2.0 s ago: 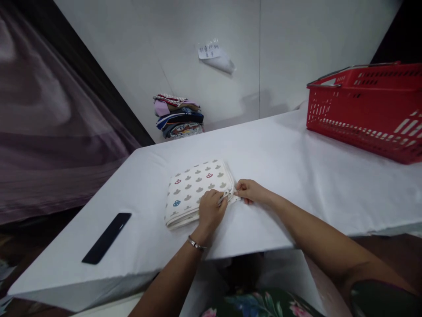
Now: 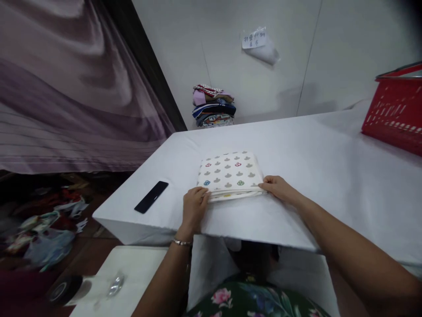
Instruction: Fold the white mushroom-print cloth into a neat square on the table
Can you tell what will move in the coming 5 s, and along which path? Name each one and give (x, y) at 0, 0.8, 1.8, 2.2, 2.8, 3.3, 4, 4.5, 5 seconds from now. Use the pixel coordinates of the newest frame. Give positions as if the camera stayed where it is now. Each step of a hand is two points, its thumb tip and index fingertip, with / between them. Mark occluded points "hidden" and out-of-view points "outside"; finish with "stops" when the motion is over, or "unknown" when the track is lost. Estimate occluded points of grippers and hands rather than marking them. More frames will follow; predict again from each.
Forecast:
left hand: (208, 194)/(209, 191) (212, 193)/(215, 190) (214, 193)/(216, 193) (211, 192)/(214, 191) (217, 196)/(218, 191) (216, 194)/(218, 191) (222, 194)/(224, 190) (225, 196)/(226, 192) (231, 187)/(232, 188)
right hand: (259, 186)/(267, 188) (254, 187)/(250, 186) (255, 186)/(251, 187) (256, 186)/(249, 187) (252, 190)/(248, 188) (253, 187)/(249, 188) (253, 187)/(248, 187) (252, 190)/(248, 188) (252, 187)/(247, 185)

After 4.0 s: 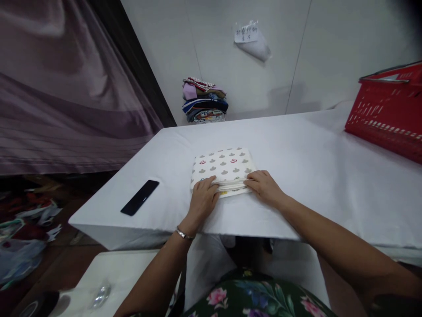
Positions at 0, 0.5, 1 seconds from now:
left hand: (218, 193)/(220, 188) (221, 194)/(222, 190) (227, 185)/(228, 186)

